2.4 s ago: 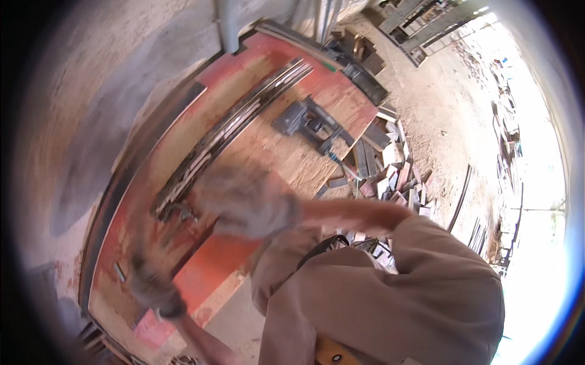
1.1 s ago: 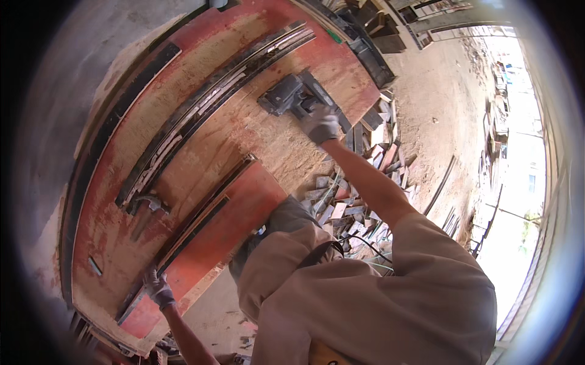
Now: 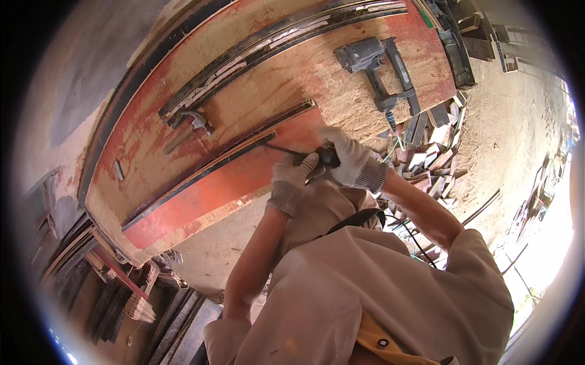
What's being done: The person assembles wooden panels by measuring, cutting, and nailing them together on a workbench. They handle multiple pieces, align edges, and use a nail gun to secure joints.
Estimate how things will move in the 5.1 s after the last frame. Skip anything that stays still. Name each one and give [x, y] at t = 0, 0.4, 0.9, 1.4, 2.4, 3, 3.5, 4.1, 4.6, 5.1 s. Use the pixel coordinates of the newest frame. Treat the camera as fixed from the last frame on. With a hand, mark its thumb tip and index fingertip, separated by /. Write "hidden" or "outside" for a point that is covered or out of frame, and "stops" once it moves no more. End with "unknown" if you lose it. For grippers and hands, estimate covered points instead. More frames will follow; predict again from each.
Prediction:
black tape measure: [328, 157] [335, 142] [327, 169] [343, 161] [371, 104] [313, 125] [360, 142] [337, 158] [381, 101] [368, 99]
thin black wooden strip: [197, 176] [197, 176] [197, 176] [197, 176] [209, 168] [209, 171] [213, 165] stops
left hand: [315, 155]/[316, 154] [313, 152]/[312, 142] [314, 162]/[316, 158] [310, 165]/[305, 169] [272, 142]/[266, 130] [279, 144]/[272, 131] [278, 141]/[273, 128] [326, 158]/[323, 157] [265, 144]/[260, 132] [264, 144]/[257, 133]
right hand: [322, 162]/[326, 128] [329, 137]/[324, 131] [323, 183]/[316, 143] [341, 174]/[340, 154] [359, 105]/[365, 103] [290, 120]/[303, 125] [340, 130]/[343, 140] [335, 173]/[326, 131] [371, 100]/[376, 103] [357, 101]/[368, 101]

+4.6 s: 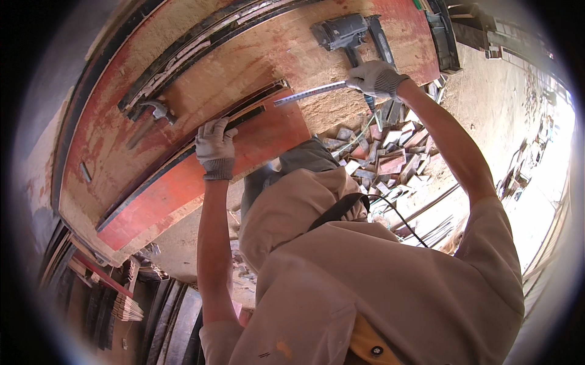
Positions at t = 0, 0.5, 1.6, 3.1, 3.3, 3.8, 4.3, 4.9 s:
black tape measure: [360, 81] [346, 78] [343, 79] [326, 86] [326, 84] [325, 78] stops
grey pneumatic nail gun: [353, 44] [353, 44] [353, 44] [353, 44] [353, 44] [359, 37] [306, 149] [273, 152]
thin black wooden strip: [176, 162] [178, 160] [177, 160] [175, 161] [174, 161] [170, 164] [167, 169] [165, 172]
right hand: [350, 81]/[354, 83] [333, 81]/[345, 81] [331, 81]/[343, 83] [312, 83]/[319, 64] [314, 79]/[320, 56] [350, 45]/[361, 42] [320, 137]/[340, 148] [289, 138]/[291, 140]

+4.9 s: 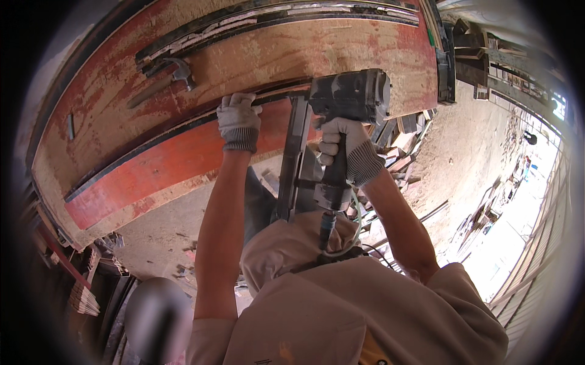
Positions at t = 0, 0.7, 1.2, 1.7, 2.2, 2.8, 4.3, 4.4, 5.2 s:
grey pneumatic nail gun: [336, 120] [299, 137] [268, 146] [217, 177] [175, 191] [130, 202] [68, 230] [70, 233] [61, 244]
thin black wooden strip: [174, 134] [162, 137] [161, 137] [160, 134] [172, 128] [162, 136] [150, 145] [150, 144] [135, 154]
left hand: [256, 108]/[251, 97] [203, 115]/[204, 111] [206, 113]/[206, 110] [162, 133]/[162, 129] [156, 134]/[157, 131] [124, 156]/[123, 152] [96, 174]/[96, 173] [97, 174]/[96, 173] [78, 192]/[78, 189]
right hand: [325, 124]/[327, 126] [299, 134]/[315, 146] [280, 141]/[275, 141] [253, 153]/[266, 166] [226, 162]/[226, 167] [190, 175]/[198, 187] [114, 210]/[118, 220] [117, 208]/[120, 218] [100, 222]/[102, 233]

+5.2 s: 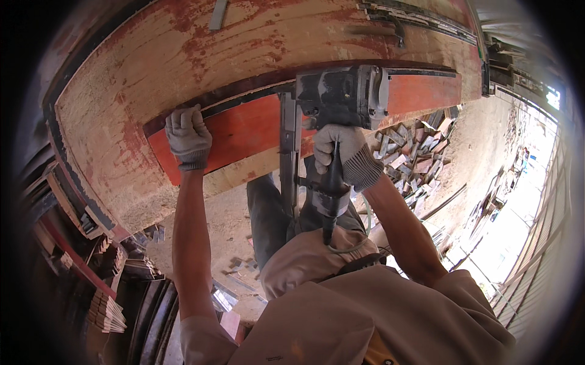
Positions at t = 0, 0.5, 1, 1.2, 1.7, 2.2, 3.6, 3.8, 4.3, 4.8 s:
grey pneumatic nail gun: [331, 120] [299, 130] [261, 140] [231, 146] [230, 143] [475, 147] [487, 72] stops
claw hammer with wooden handle: [381, 30] [381, 30] [381, 30] [381, 30] [381, 30] [381, 30] [397, 43] [290, 63] [169, 107] [207, 88]
thin black wooden strip: [336, 78] [334, 78] [334, 77] [336, 76] [334, 75] [281, 81] stops
left hand: [197, 110]/[197, 106] [198, 109]/[199, 108] [184, 117]/[185, 113] [177, 122]/[177, 119] [173, 120]/[174, 113] [213, 112]/[201, 99] [349, 81]/[337, 68] [347, 81]/[332, 62] [348, 77]/[327, 64] [344, 79]/[326, 69]
right hand: [322, 133]/[332, 147] [301, 140]/[311, 153] [275, 146]/[285, 160] [260, 152]/[269, 165] [257, 144]/[270, 155] [440, 150]/[440, 141] [390, 41]/[384, 46] [312, 73]/[302, 56] [207, 109]/[198, 102] [228, 92]/[223, 83]

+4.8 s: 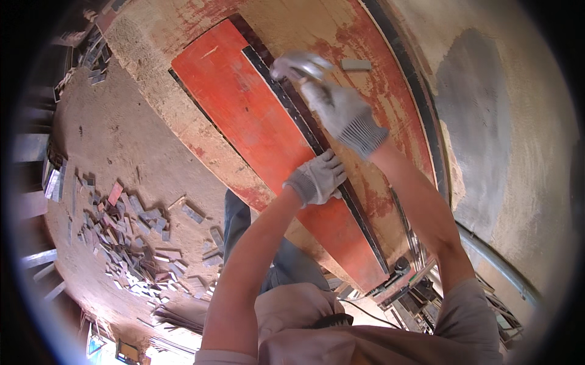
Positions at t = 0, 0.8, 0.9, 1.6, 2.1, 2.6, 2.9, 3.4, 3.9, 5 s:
claw hammer with wooden handle: [304, 73] [326, 115] [341, 124] [340, 191] [363, 250] [370, 266] [375, 292] [377, 303] [376, 286] [388, 258]
red-faced wooden panel: [285, 159] [285, 159] [285, 159] [307, 198] [307, 210] [305, 207] [302, 194] [336, 225] [308, 196] [303, 173]
thin black wooden strip: [311, 139] [311, 139] [311, 139] [337, 187] [332, 201] [329, 195] [321, 184] hidden hidden hidden
left hand: [338, 195]/[339, 176] [341, 196]/[345, 171] [339, 204]/[346, 180] [315, 236]/[326, 225] [350, 203]/[351, 188] [346, 200]/[352, 184] [331, 197]/[340, 184] [330, 209]/[340, 217] [294, 231]/[304, 220] [318, 203]/[309, 202]
right hand: [310, 95]/[308, 87] [330, 139]/[331, 124] [334, 152]/[333, 129] [342, 214]/[349, 206] [363, 265]/[359, 263] [368, 276]/[374, 269] [372, 291]/[369, 287] [378, 299]/[375, 294] [367, 286]/[365, 287] [375, 275]/[369, 272]

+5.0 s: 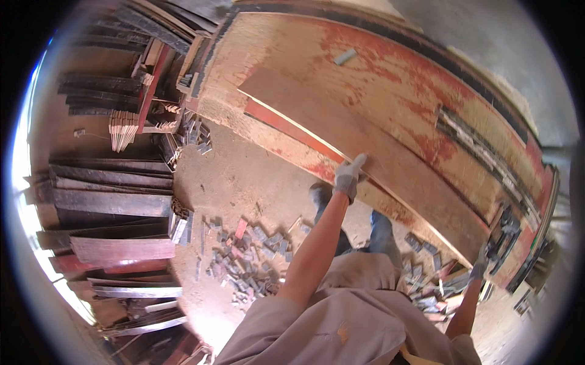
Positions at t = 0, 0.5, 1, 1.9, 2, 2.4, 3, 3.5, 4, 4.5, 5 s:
red-faced wooden panel: [370, 153] [250, 159] [175, 105] [155, 35] [156, 29] hidden hidden hidden hidden hidden hidden
thin black wooden strip: hidden hidden hidden hidden hidden hidden hidden hidden [489, 175] [500, 198] [432, 188]
left hand: [362, 154]/[361, 160] [228, 161]/[233, 160] [163, 120]/[168, 117] [152, 61]/[156, 61] [154, 62]/[158, 63] [152, 126]/[159, 129] [152, 231]/[148, 243] [408, 177]/[417, 166] [462, 155]/[469, 148] [459, 164]/[468, 159] [404, 178]/[417, 166]
right hand: [485, 244]/[481, 245] [443, 220]/[443, 207] [193, 72]/[205, 56] [156, 31]/[162, 27] [160, 31]/[166, 26] [187, 87]/[194, 90] [226, 165]/[231, 167] [343, 288]/[343, 287] [456, 303]/[457, 302] [521, 226]/[528, 216] [460, 220]/[469, 213]

